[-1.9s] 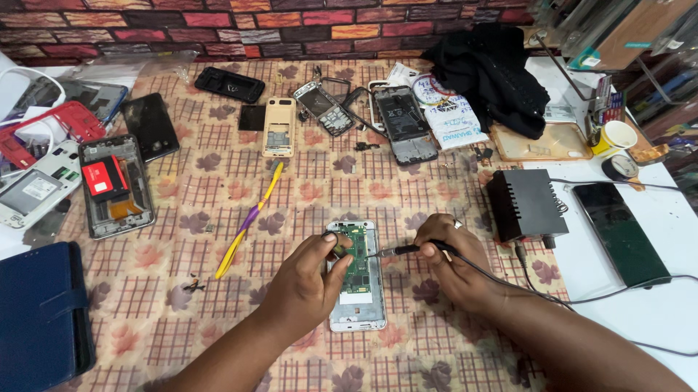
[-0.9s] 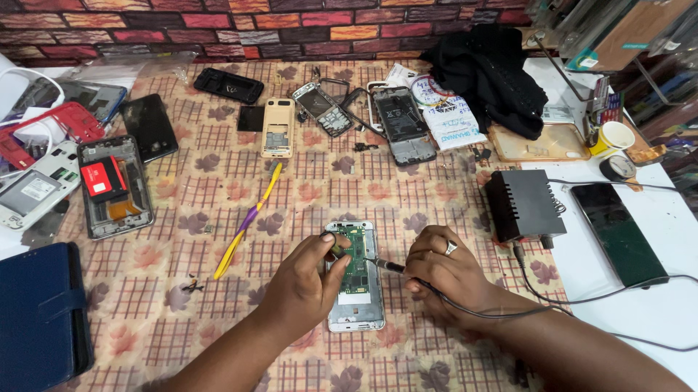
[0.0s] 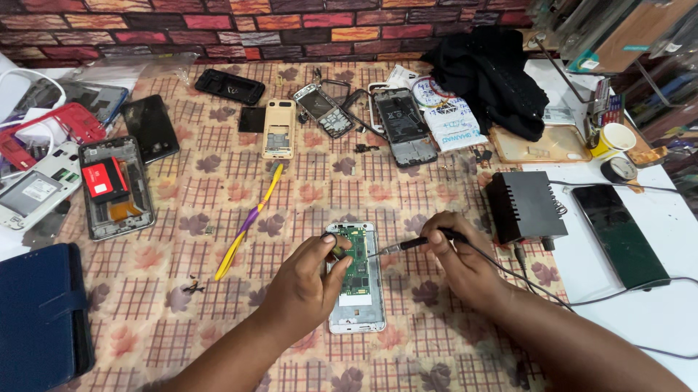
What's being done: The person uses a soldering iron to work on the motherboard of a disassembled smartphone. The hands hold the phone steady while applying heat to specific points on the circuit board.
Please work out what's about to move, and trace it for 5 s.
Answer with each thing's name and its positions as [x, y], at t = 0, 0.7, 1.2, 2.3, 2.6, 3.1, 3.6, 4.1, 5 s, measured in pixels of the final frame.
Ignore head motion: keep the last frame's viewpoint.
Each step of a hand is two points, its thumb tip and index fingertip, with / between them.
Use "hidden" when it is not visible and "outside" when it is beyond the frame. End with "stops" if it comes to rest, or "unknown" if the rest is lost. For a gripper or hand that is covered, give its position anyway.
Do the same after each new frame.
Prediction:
black corded soldering iron: [412, 243] [406, 250] [404, 254] [410, 241] [409, 242] [408, 244] [397, 266] [405, 250] [399, 262]
right hand: [433, 235]/[429, 234] [424, 243]/[423, 240] [419, 251]/[419, 246] [433, 230]/[427, 231] [430, 232]/[423, 232] [427, 234]/[423, 234] [414, 270]/[417, 270] [425, 244]/[423, 241] [411, 263]/[413, 260]

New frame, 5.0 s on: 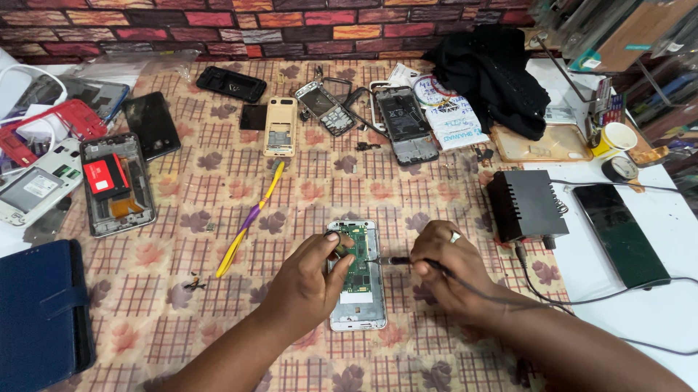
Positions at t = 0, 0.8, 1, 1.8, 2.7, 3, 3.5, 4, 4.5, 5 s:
right hand: [413, 262]/[415, 258] [420, 254]/[420, 250] [420, 255]/[419, 251] [412, 261]/[414, 253] [423, 246]/[421, 241] [423, 246]/[420, 242] [419, 253]/[418, 250] [416, 253]/[416, 249] [415, 252]/[417, 252] [409, 267]/[410, 266]

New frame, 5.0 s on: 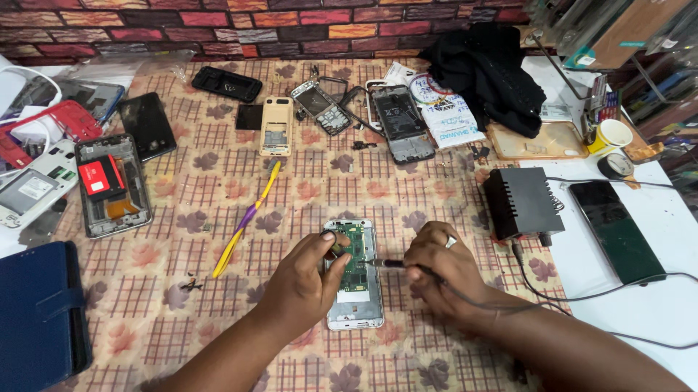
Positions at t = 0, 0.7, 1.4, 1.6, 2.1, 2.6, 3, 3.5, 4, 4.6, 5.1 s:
black corded soldering iron: [396, 264] [397, 260] [394, 266] [393, 269] [390, 279] [401, 249] [401, 250] [400, 251] [400, 250] [400, 250] [405, 239]
right hand: [406, 264]/[407, 263] [409, 263]/[409, 258] [403, 273]/[408, 267] [400, 278]/[406, 271] [399, 299]/[403, 290] [419, 246]/[417, 241] [417, 247]/[415, 241] [415, 248]/[415, 243] [417, 246]/[415, 241] [418, 245]/[415, 240] [426, 231]/[419, 232]

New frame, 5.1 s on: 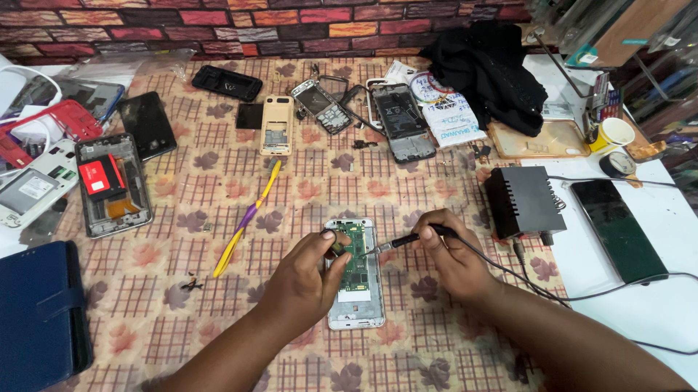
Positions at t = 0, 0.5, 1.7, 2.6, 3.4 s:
black corded soldering iron: [405, 240] [401, 244] [395, 256] stops
right hand: [426, 232]/[419, 232] [420, 236]/[417, 234] [409, 257]/[408, 251] stops

